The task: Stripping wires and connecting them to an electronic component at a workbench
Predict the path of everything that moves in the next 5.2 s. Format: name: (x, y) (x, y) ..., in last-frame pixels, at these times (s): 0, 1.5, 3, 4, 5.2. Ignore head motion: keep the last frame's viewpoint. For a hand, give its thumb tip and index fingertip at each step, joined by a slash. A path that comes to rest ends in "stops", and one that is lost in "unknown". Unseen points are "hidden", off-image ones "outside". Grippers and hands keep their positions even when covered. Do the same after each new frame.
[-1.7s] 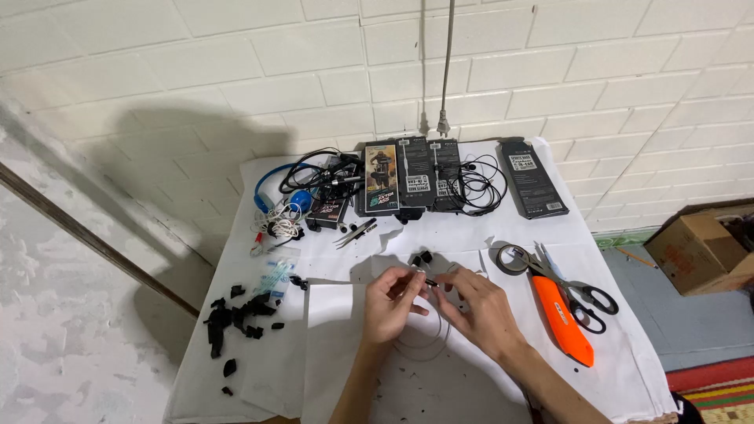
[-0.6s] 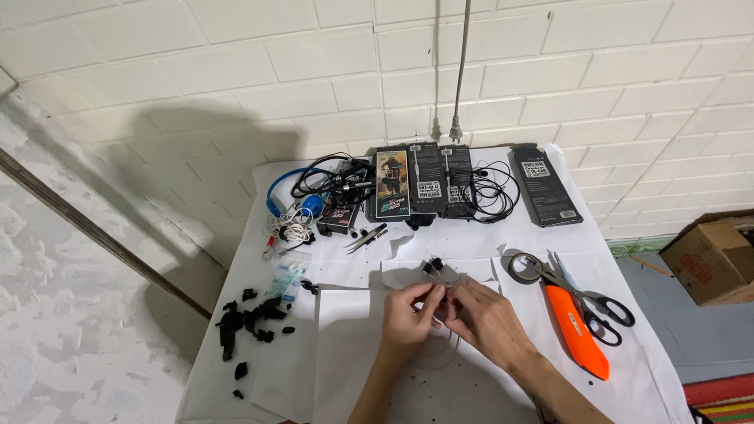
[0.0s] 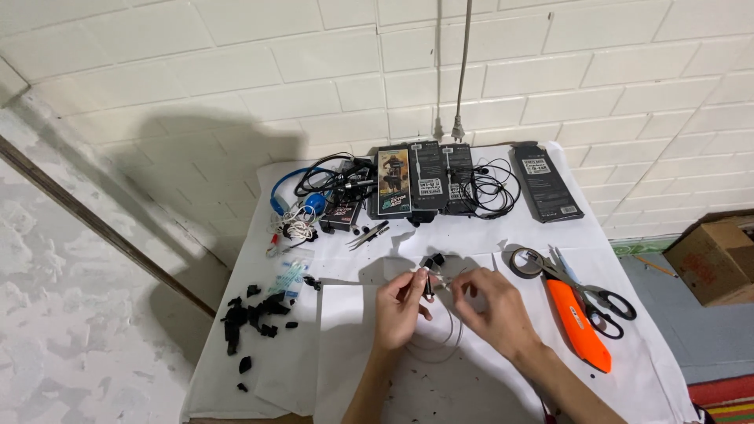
thin white cable with black connector: (430, 290) (442, 288) (440, 289) (443, 290) (447, 288)
left hand: (425, 275)/(435, 276) (439, 289)/(443, 272) (437, 289)/(439, 280) (437, 289)/(439, 279) (444, 297)/(452, 274)

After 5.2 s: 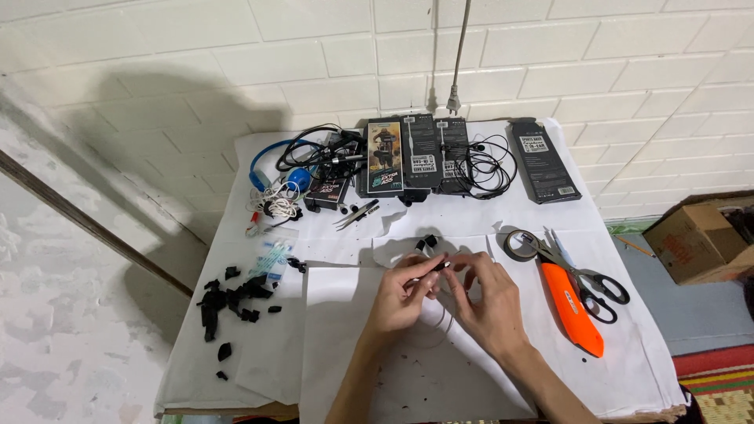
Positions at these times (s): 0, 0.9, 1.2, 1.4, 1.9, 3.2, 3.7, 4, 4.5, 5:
left hand: (437, 278)/(446, 255) (431, 265)/(431, 257) (431, 266)/(431, 260) (432, 267)/(431, 263) (422, 258)/(433, 265) (431, 264)/(434, 263) (429, 264)/(431, 258) (436, 270)/(436, 264) (437, 278)/(447, 271) (438, 271)/(445, 290)
right hand: (446, 274)/(452, 262) (452, 267)/(448, 259) (452, 267)/(448, 259) (452, 269)/(450, 264) (456, 268)/(452, 267) (464, 268)/(456, 270) (460, 269)/(452, 276) (460, 266)/(456, 265) (453, 275)/(451, 270) (451, 273)/(450, 270)

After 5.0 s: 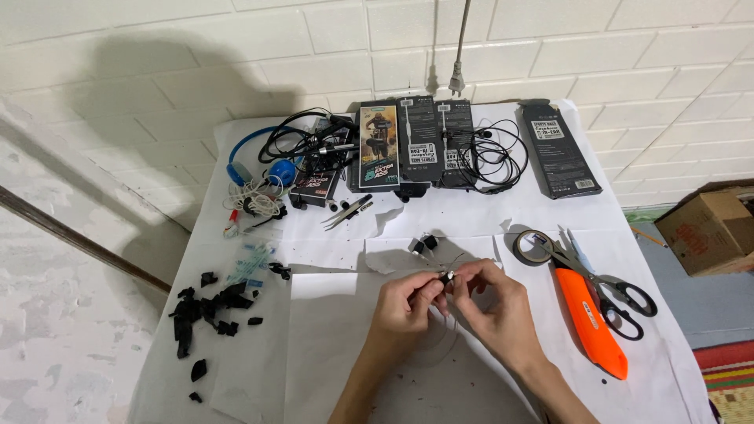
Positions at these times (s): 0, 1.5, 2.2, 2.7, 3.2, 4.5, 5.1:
left hand: (438, 282)/(447, 303) (439, 283)/(444, 301) (435, 282)/(438, 277) (441, 285)/(439, 278) (434, 283)/(433, 274) (423, 301)/(445, 279) (417, 297)/(442, 305)
right hand: (453, 283)/(453, 279) (455, 283)/(448, 282) (442, 290)/(441, 275) (449, 290)/(443, 283) (446, 289)/(445, 278) (453, 289)/(464, 304) (607, 283)/(603, 273)

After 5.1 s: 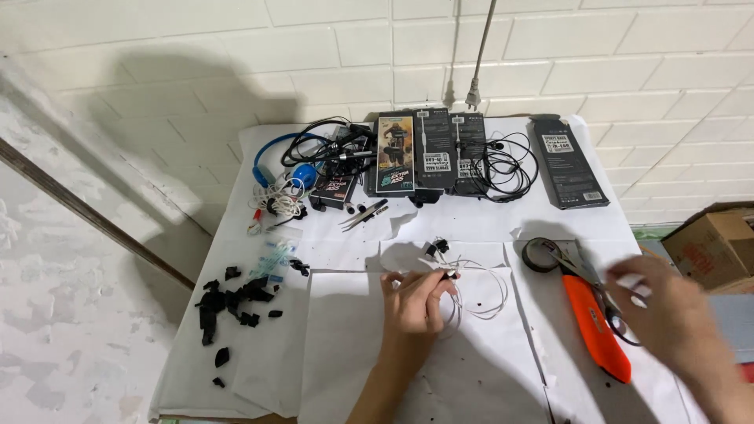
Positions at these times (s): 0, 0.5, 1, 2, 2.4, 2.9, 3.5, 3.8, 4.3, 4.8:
orange utility knife: (595, 326) (595, 326) (595, 326) (529, 320) (496, 316) (489, 315) (486, 314) stops
black-handled scissors: (596, 286) (610, 298) (617, 286) stops
left hand: (428, 293)/(451, 302) (434, 290)/(458, 282) (439, 284)/(452, 262) (433, 271)/(441, 261) (444, 280)/(441, 265) stops
right hand: (611, 289)/(607, 280) (626, 314)/(633, 313) (643, 294)/(656, 296) (538, 334)/(508, 324) (506, 325)/(483, 301) (500, 322)/(474, 305) (499, 323)/(473, 319) (497, 322)/(472, 320) (495, 323)/(474, 305) (498, 318)/(472, 314)

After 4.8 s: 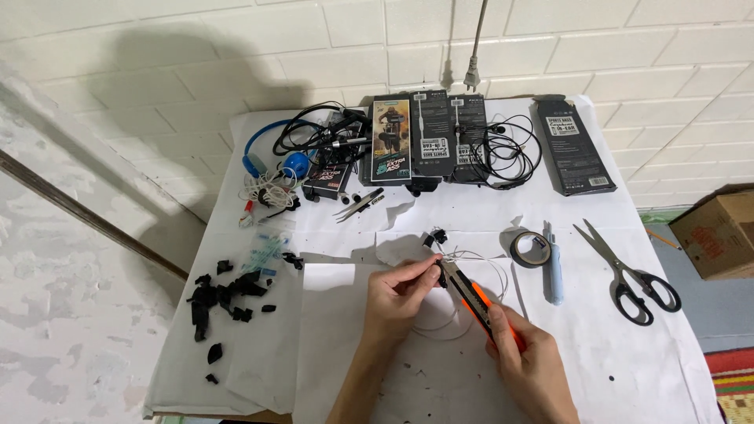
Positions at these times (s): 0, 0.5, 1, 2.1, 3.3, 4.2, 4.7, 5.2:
thin white cable with black connector: (439, 274) (437, 273) (439, 275) (430, 269) (424, 262) stops
orange utility knife: (479, 304) (478, 303) (477, 301) (474, 304) (475, 337) (489, 302) (470, 305) (469, 304)
left hand: (436, 272)/(440, 257) (434, 270)/(436, 254) (437, 272)/(440, 257) (425, 267)/(430, 251) (421, 262)/(425, 241) (428, 272)/(437, 266) (420, 262)/(437, 257) (422, 264)/(438, 264)
right hand: (494, 310)/(468, 306) (493, 310)/(468, 312) (492, 306)/(465, 296) (491, 309)/(469, 295) (465, 338)/(469, 302) (477, 305)/(477, 289) (470, 310)/(455, 308) (469, 307)/(468, 342)

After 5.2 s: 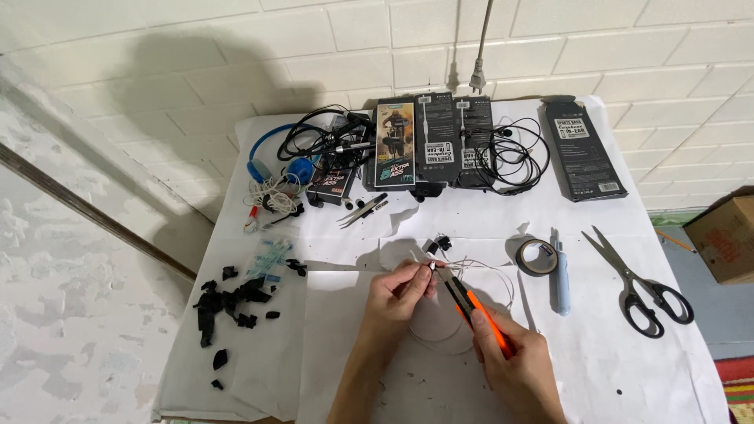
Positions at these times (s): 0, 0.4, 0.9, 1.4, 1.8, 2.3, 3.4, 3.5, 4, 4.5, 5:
right hand: (476, 314)/(475, 350) (475, 314)/(456, 327) (473, 314)/(455, 315) (470, 319)/(453, 328) (477, 313)/(461, 335) (475, 311)/(457, 311) (476, 311)/(457, 323) (476, 311)/(474, 343) (477, 312)/(457, 316) (473, 315)/(453, 312) (476, 312)/(466, 343)

